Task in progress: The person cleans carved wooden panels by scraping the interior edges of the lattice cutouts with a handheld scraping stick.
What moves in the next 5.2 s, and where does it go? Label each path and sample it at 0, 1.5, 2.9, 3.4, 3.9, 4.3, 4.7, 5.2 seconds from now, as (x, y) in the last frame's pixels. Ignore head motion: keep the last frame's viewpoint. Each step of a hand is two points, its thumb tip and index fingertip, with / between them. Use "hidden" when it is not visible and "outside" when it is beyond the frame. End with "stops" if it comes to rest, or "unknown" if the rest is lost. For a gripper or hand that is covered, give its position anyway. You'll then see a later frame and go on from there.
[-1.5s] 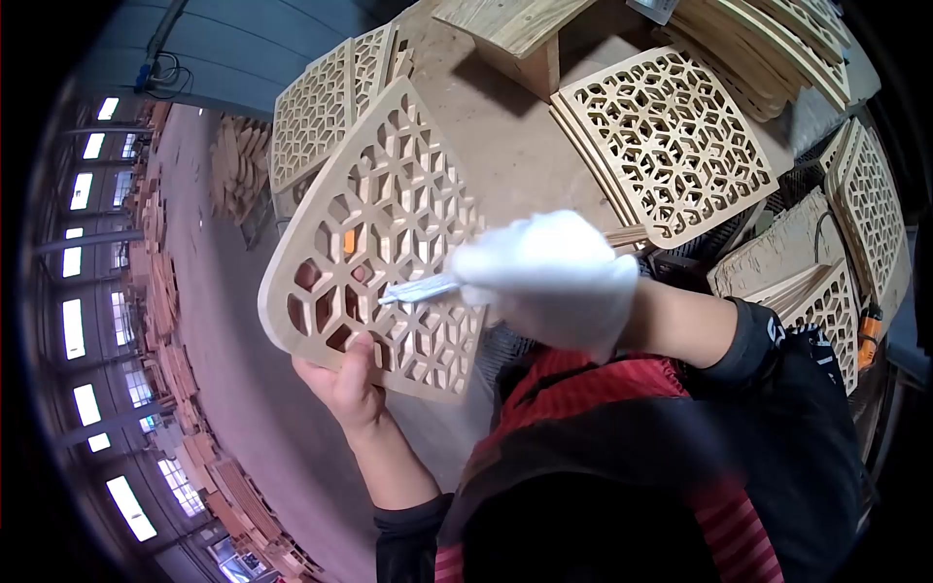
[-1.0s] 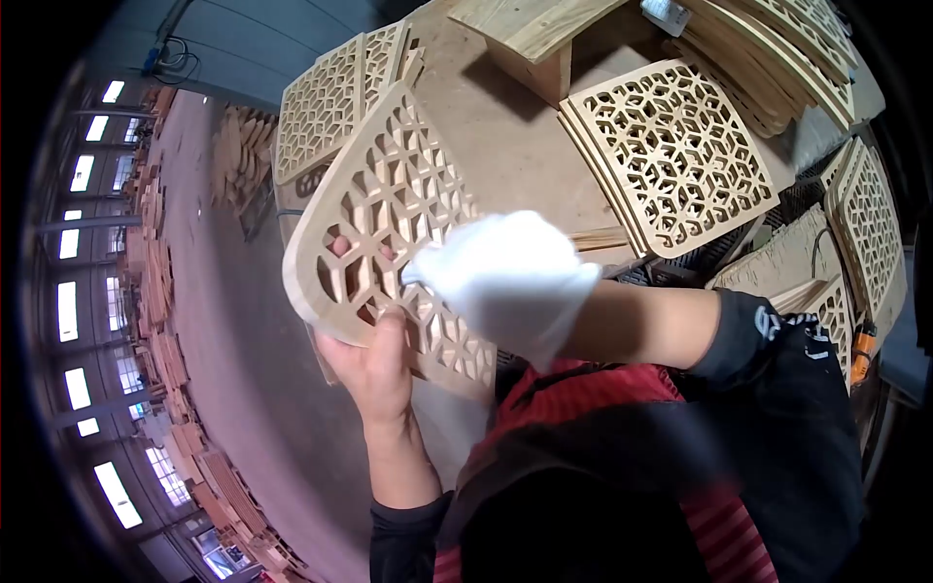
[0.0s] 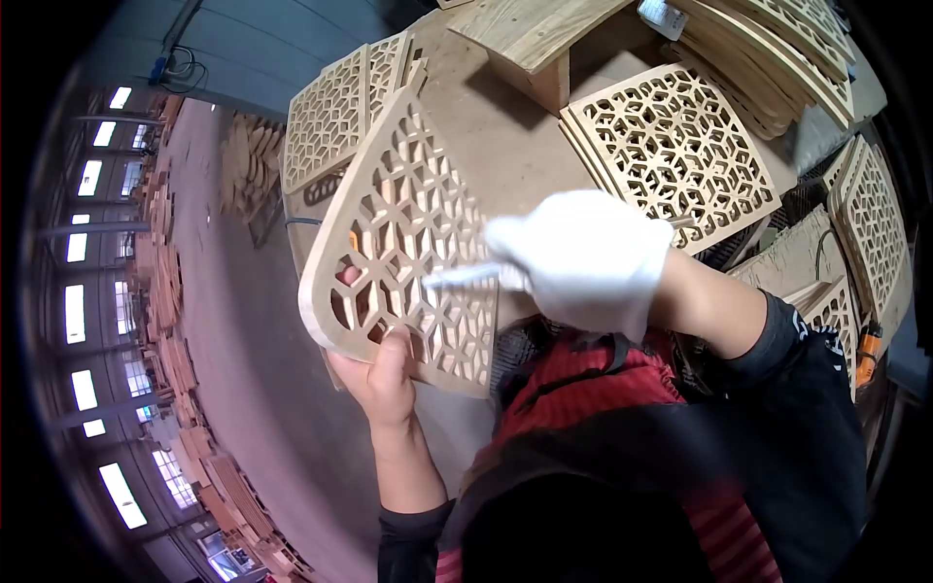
carved wooden lattice panel: (405, 251) (427, 236) (418, 264) (427, 275) (430, 291) (432, 284) (435, 291) (456, 307)
pale blue sandpaper roll: (464, 275) (420, 264) (554, 116) (559, 141) (561, 142) (562, 133) (567, 133) (555, 120)
thin wooden stick: (620, 240) (561, 246) hidden hidden hidden hidden hidden hidden
left hand: (394, 335)/(347, 274) (420, 334)/(367, 271) (277, 321)/(298, 285) (287, 311)/(311, 283) (295, 309)/(324, 286) (300, 312)/(331, 287) (310, 311)/(344, 287) (354, 307)/(399, 285)
right hand: (528, 275)/(525, 264) (461, 280)/(457, 268) (584, 144)/(581, 153) (579, 161)/(578, 176) (582, 169)/(578, 177) (584, 163)/(579, 174) (588, 163)/(581, 178) (589, 164)/(575, 164)

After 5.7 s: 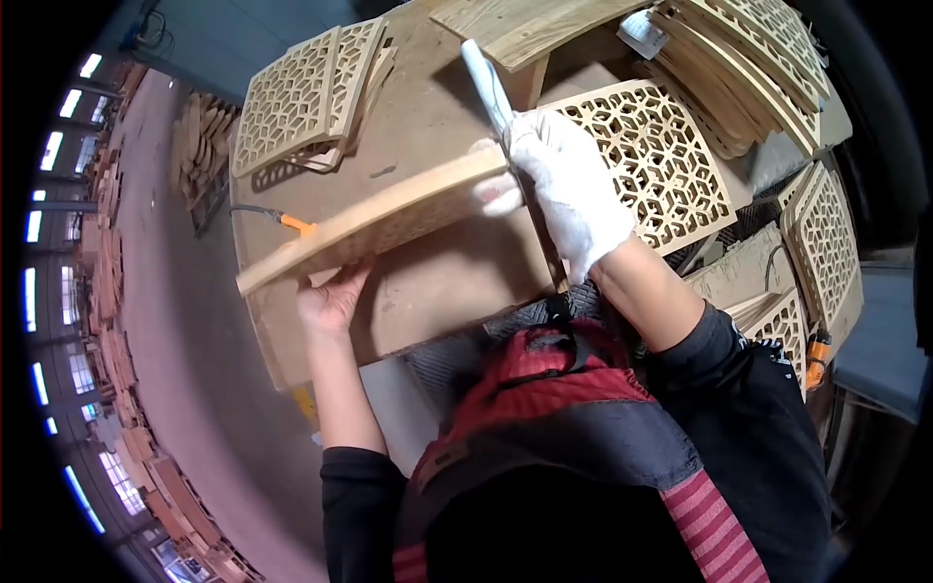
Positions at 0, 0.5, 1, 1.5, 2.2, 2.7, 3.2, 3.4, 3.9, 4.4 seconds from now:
carved wooden lattice panel: (391, 226) (330, 237) (336, 245) (334, 244) (342, 250) (340, 251) (335, 253) (332, 250) (330, 240) (333, 238)
pale blue sandpaper roll: (488, 90) (471, 130) (486, 174) (392, 215) (462, 294) (468, 272) hidden hidden hidden hidden
thin wooden stick: (536, 219) (499, 266) (489, 260) (486, 326) hidden hidden hidden hidden hidden hidden
left hand: (304, 264)/(343, 247) (468, 213)/(448, 188) (490, 227)/(460, 210) (427, 250)/(421, 234) (466, 307)/(463, 301) (465, 287)/(470, 294) (478, 248)/(489, 255) (470, 261)/(483, 270) (474, 244)/(482, 240) (480, 243)/(481, 228)
right hand: (516, 120)/(502, 133) (475, 197)/(484, 194) (476, 241)/(487, 212) (481, 257)/(492, 215) (422, 223)/(429, 174) (401, 224)/(417, 201) (412, 241)/(427, 226) (415, 241)/(425, 222) (415, 225)/(427, 210) (417, 215)/(426, 202)

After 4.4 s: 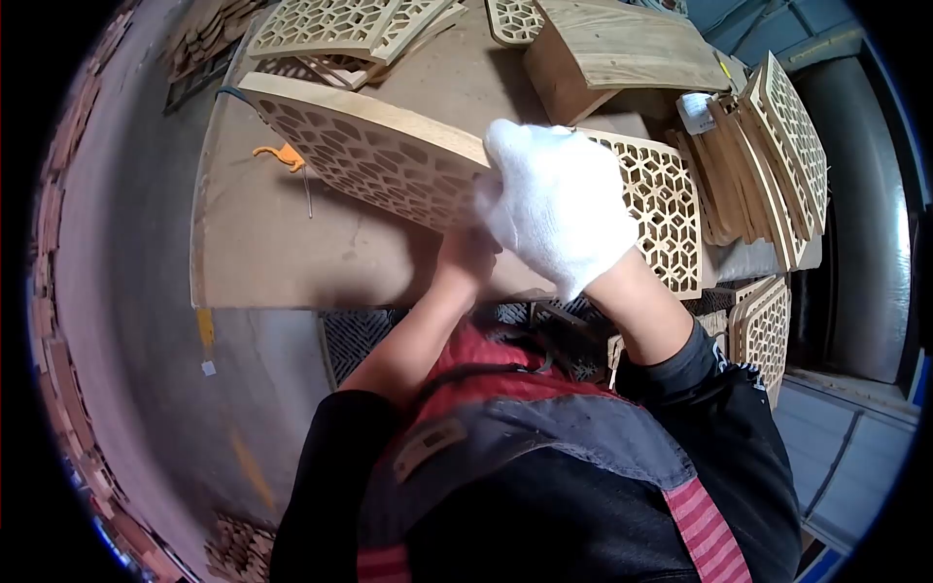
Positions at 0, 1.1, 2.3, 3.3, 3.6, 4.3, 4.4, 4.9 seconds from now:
carved wooden lattice panel: (385, 154) (386, 152) (463, 131) (425, 128) (394, 143) (343, 180) (344, 182) (336, 191)
left hand: (481, 228)/(485, 214) (493, 201)/(500, 192) (468, 244)/(488, 212) (463, 255)/(482, 217) (457, 259)/(466, 236) (458, 269)/(455, 261) stops
right hand: (495, 175)/(514, 167) (491, 179)/(514, 173) (534, 106)/(546, 96) (518, 125)/(543, 117) (495, 148)/(520, 139) (459, 200)/(472, 199) (458, 196)/(472, 192) (450, 201)/(470, 195)

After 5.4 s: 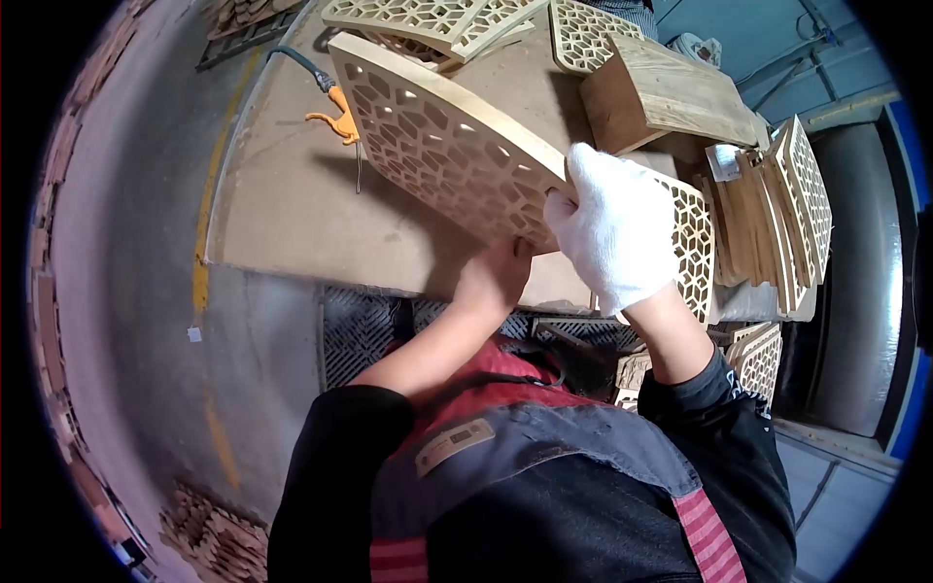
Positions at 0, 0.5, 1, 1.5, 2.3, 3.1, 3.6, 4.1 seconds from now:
carved wooden lattice panel: (449, 153) (460, 149) (463, 147) (453, 148) (466, 144) (482, 209) (486, 223) (496, 236)
pale blue sandpaper roll: hidden hidden (462, 201) hidden hidden (348, 232) (342, 212) (354, 186)
left hand: (523, 248)/(516, 244) (458, 291)/(471, 261) (462, 212)/(462, 221) (469, 206)/(461, 217) (478, 196)/(466, 209) (380, 239)/(372, 246) (377, 221)/(368, 231) (381, 202)/(371, 207)
right hand: (562, 190)/(584, 190) (575, 175)/(590, 174) (574, 175)/(588, 174) (574, 178)/(584, 180) (577, 171)/(591, 169) (617, 216)/(607, 218) (618, 216)/(599, 226) (618, 263)/(600, 267)

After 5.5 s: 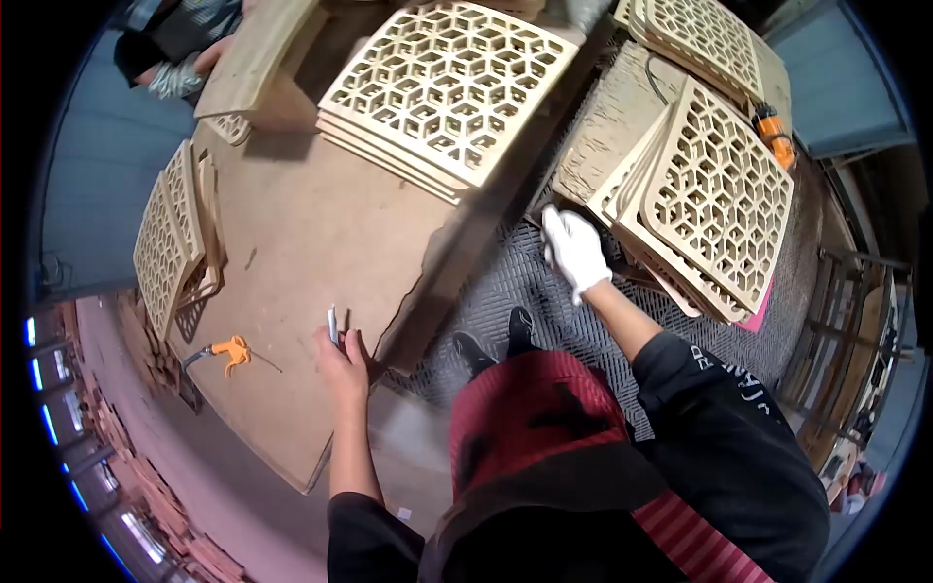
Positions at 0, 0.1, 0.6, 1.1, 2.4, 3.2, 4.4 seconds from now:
carved wooden lattice panel: (720, 195) (720, 195) (720, 195) (720, 195) (720, 195) (759, 216) (269, 196)
pale blue sandpaper roll: (332, 325) (332, 314) (330, 311) hidden (351, 307) (353, 308) (179, 373)
thin wooden stick: hidden hidden hidden (479, 279) (577, 306) hidden (422, 69)
left hand: (351, 333)/(334, 328) (350, 323)/(331, 315) (345, 315)/(321, 303) (350, 302)/(329, 289) (355, 317)/(340, 308) (351, 320)/(340, 315) (203, 357)/(202, 372)
right hand: (546, 215)/(549, 241) (555, 278)/(565, 288) (557, 342)/(561, 349) (483, 294)/(483, 290) (574, 319)/(562, 305) (720, 281)/(726, 276) (327, 42)/(326, 48)

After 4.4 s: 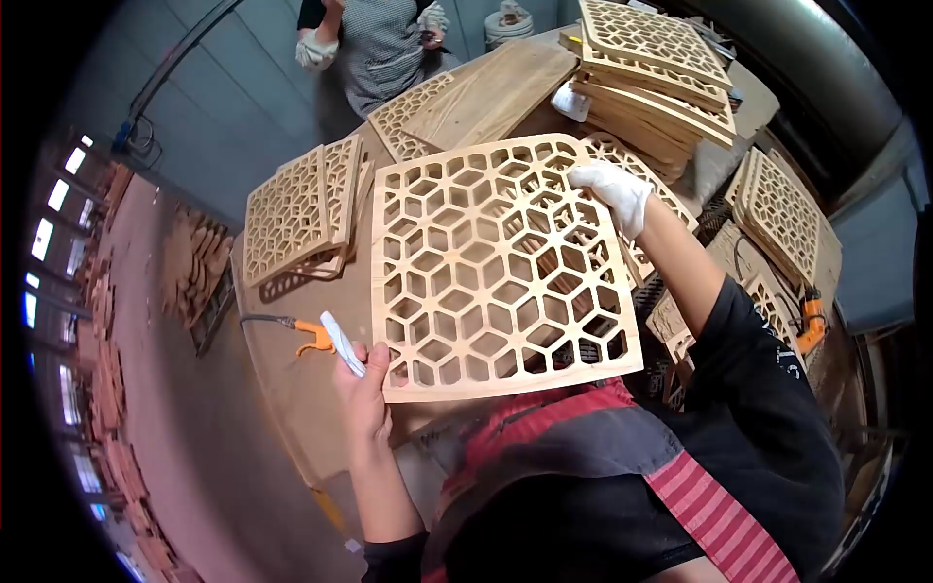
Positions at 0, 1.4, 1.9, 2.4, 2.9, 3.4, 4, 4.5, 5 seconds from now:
carved wooden lattice panel: (499, 268) (436, 318) (426, 319) stops
pale blue sandpaper roll: (343, 344) (370, 397) (351, 385) (330, 375) (302, 400) (310, 404) (349, 380) (352, 380) (371, 372)
thin wooden stick: (620, 240) (533, 307) (489, 323) (399, 370) (371, 413) (374, 365) (410, 333) (421, 336) (421, 351)
left hand: (380, 345)/(363, 354) (393, 392)/(390, 399) (335, 380)/(361, 381) (314, 381)/(321, 362) (281, 403)/(293, 393) (291, 401)/(305, 392) (325, 376)/(346, 363) (328, 376)/(344, 367) (364, 360)/(377, 349)
right hand: (564, 182)/(563, 186) (488, 257)/(488, 243) (442, 274)/(432, 251) (390, 294)/(384, 309) (393, 414)/(413, 421) (397, 377)/(393, 372) (398, 347)/(399, 321) (414, 338)/(417, 321) (415, 350)/(414, 345)

